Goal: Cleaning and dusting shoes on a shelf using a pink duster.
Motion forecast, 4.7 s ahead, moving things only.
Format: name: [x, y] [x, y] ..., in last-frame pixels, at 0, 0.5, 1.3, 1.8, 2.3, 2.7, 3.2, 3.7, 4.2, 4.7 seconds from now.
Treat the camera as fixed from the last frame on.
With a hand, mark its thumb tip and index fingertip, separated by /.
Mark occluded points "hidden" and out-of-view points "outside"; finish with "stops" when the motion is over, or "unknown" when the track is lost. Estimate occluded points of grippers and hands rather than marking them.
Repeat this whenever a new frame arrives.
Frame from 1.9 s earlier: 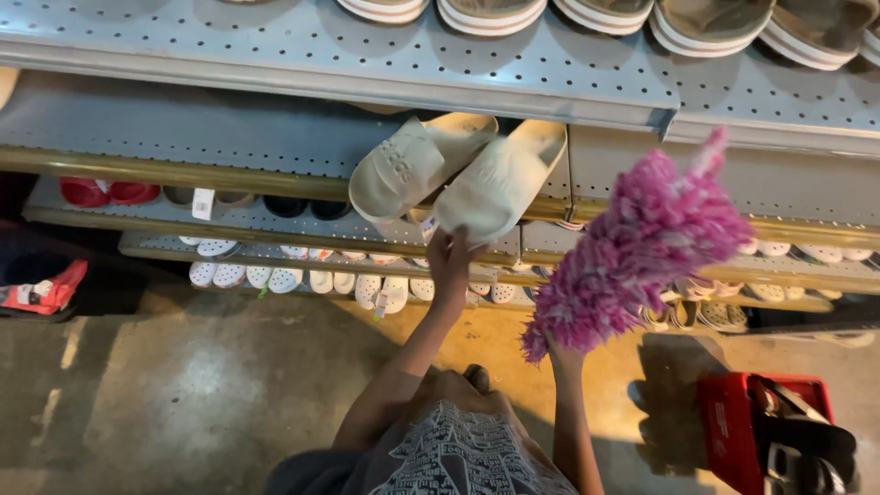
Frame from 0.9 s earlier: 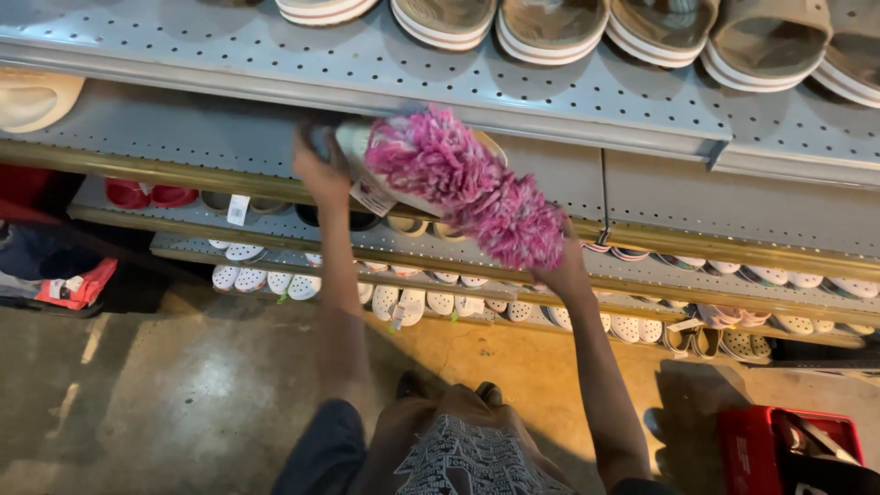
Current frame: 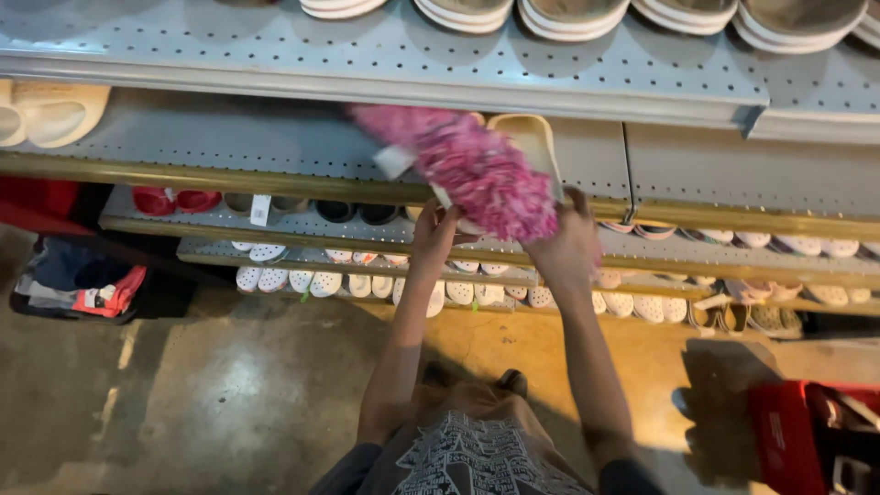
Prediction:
pink fluffy duster: [474, 172] [560, 256] [499, 309] [482, 248] [462, 205] [465, 242] [547, 282] [614, 315] [498, 261] [551, 232]
cream slide sandal: [454, 203] [454, 167] [437, 159] [460, 166] [452, 177] [444, 161] [458, 186] [456, 188] [445, 221] [463, 206]
cream slide sandal: [525, 148] [511, 182] stops
left hand: [456, 206]/[456, 199] [421, 190]/[471, 190] [421, 192]/[456, 176] [433, 218]/[468, 207] [433, 219]/[466, 210] [417, 205]/[462, 191] [427, 205]/[467, 195] [439, 223]/[443, 205] [437, 221]/[449, 221] [438, 234]/[441, 219]
right hand: [511, 232]/[535, 217] [564, 341]/[564, 316] [534, 410]/[556, 372] [493, 330]/[504, 293] [481, 224]/[472, 206] [485, 317]/[488, 288] unknown

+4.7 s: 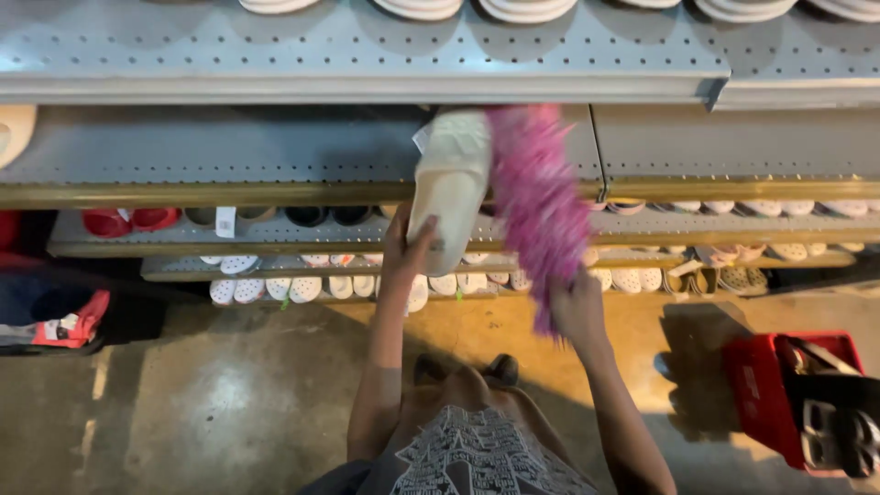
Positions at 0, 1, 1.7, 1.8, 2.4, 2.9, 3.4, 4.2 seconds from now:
pink fluffy duster: [540, 206] [506, 215] [551, 208] [561, 206] [410, 265] [464, 244] [492, 229] [501, 240]
cream slide sandal: [451, 190] [414, 175] [430, 176] [426, 170] [455, 164] [476, 153] [435, 209] [428, 187]
left hand: [430, 219]/[430, 206] [400, 217]/[391, 194] [377, 228]/[362, 209] [379, 221]/[364, 203] [406, 223]/[358, 199] [422, 233]/[411, 209] [428, 213]/[451, 214] [432, 229]/[456, 209]
right hand: [554, 276]/[553, 278] [555, 305]/[553, 302] [576, 257]/[578, 251] [580, 270]/[581, 262] [518, 342]/[510, 334] [532, 336]/[529, 330] [551, 324]/[550, 307] [536, 336]/[534, 333]

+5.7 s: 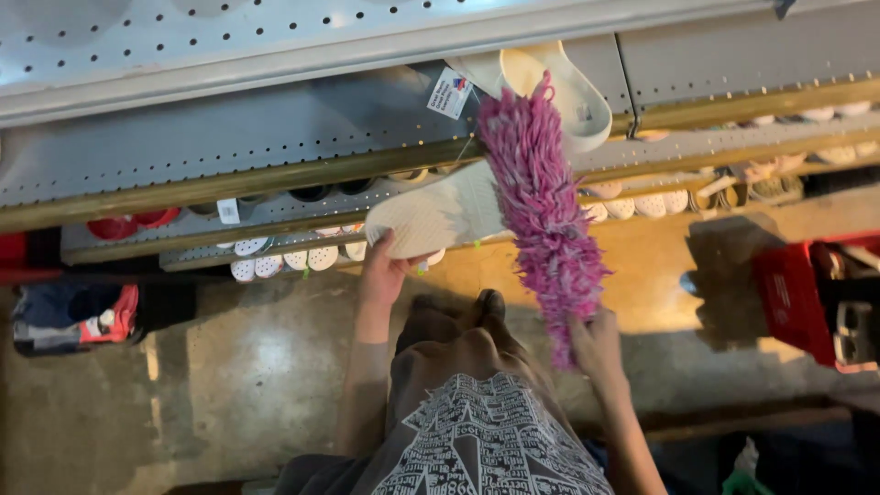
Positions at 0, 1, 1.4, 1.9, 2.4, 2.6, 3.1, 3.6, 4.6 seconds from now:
pink fluffy duster: [543, 213] [493, 260] [435, 254] [400, 259] [509, 226] [546, 222] [525, 243] [505, 241] [603, 190]
cream slide sandal: [447, 209] [414, 198] [431, 181] [451, 159] [418, 195] [437, 192] [454, 164] [443, 187] [365, 191]
left hand: [390, 240]/[402, 215] [323, 217]/[366, 197] [308, 210]/[359, 194] [342, 228]/[364, 208] [364, 257]/[368, 224] [367, 262]/[373, 228] [350, 227]/[376, 214] [376, 245]/[403, 234] [361, 286]/[362, 241]
right hand: [570, 315]/[567, 312] [454, 360]/[445, 351] [441, 362]/[433, 349] [437, 358]/[437, 348] [473, 350]/[472, 336] [516, 341]/[512, 332] [488, 345]/[506, 318] [464, 344]/[454, 343] [578, 285]/[581, 279]

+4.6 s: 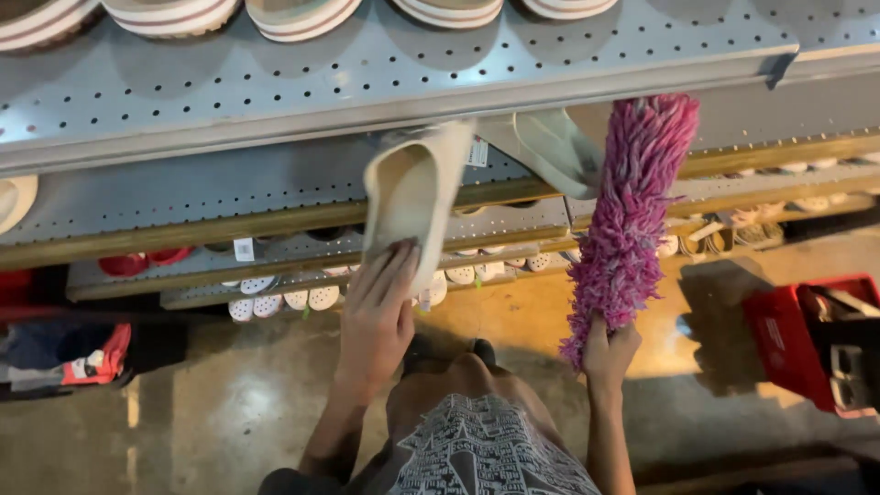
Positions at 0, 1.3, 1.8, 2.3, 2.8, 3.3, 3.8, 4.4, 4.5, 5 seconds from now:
pink fluffy duster: [628, 220] [588, 307] [544, 255] [533, 203] [543, 210] [503, 235] [588, 390] [497, 285] [490, 266] [540, 222]
cream slide sandal: [413, 203] [406, 148] stops
cream slide sandal: [553, 148] [549, 135] [519, 164] [527, 189] [536, 188] [489, 151] [492, 168] [490, 160] [502, 160] [495, 207]
left hand: [405, 291]/[415, 246] [530, 200]/[543, 171] [491, 222]/[521, 208] [492, 244]/[516, 237] [485, 234]/[517, 238] [462, 208]/[497, 194] [450, 189]/[496, 187] [451, 220]/[466, 217] [454, 228]/[463, 223] [489, 242]/[477, 209]
right hand: [602, 310]/[604, 305] [635, 382]/[627, 373] [560, 324]/[561, 320] [553, 214]/[530, 212] [539, 265]/[538, 258] [506, 306]/[515, 301] outside/[669, 492] [564, 346]/[563, 338] [567, 330]/[570, 323] [597, 297]/[603, 310]

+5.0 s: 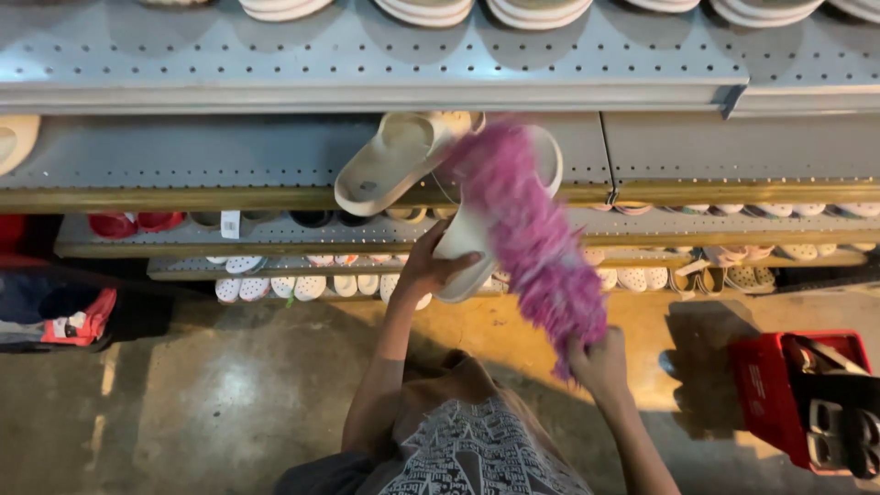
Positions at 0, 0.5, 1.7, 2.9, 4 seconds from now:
pink fluffy duster: [529, 241] [541, 237] [558, 257] [515, 269] [521, 276]
cream slide sandal: [481, 227] [473, 224] [502, 189] [489, 175] [521, 162]
left hand: [476, 258]/[467, 223] [469, 256]/[454, 224] [458, 238]/[452, 204] [457, 231]/[474, 236] [475, 227]/[482, 209]
right hand: [580, 321]/[585, 334] [551, 326]/[561, 296] [575, 304]/[586, 301] [522, 329]/[528, 303] [524, 343]/[537, 319]

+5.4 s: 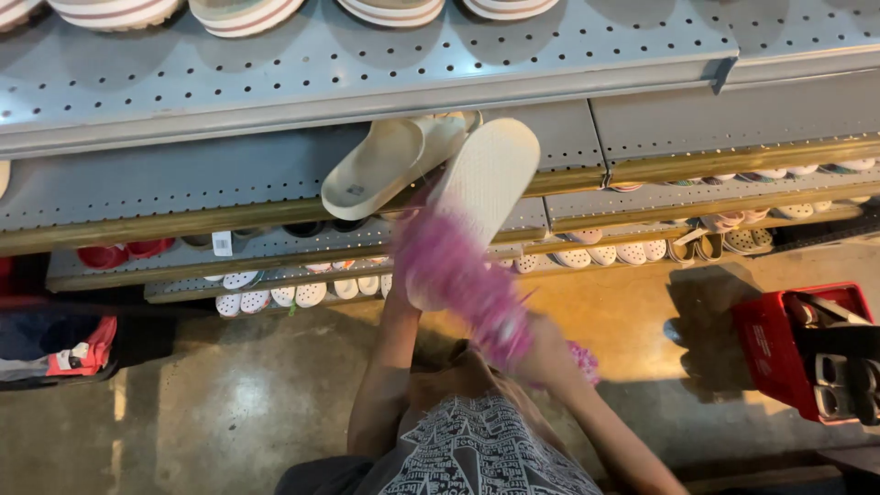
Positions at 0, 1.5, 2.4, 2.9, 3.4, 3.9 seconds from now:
pink fluffy duster: [474, 292] [574, 227] [637, 194] [674, 153] stops
cream slide sandal: [393, 162] [393, 162] [393, 162] [393, 162] [414, 138] [367, 117]
cream slide sandal: [481, 195] [487, 177] [501, 162] [450, 182] [422, 207] [359, 183]
left hand: [414, 230]/[450, 222] [504, 208]/[480, 172] [518, 207]/[481, 177] [463, 152]/[414, 131] [398, 163]/[397, 144] [328, 134]/[344, 120]
right hand: [497, 338]/[499, 315] [543, 275]/[543, 275] [545, 141]/[585, 92] [501, 151]/[483, 125] [477, 145]/[476, 113] [422, 122]/[420, 104]

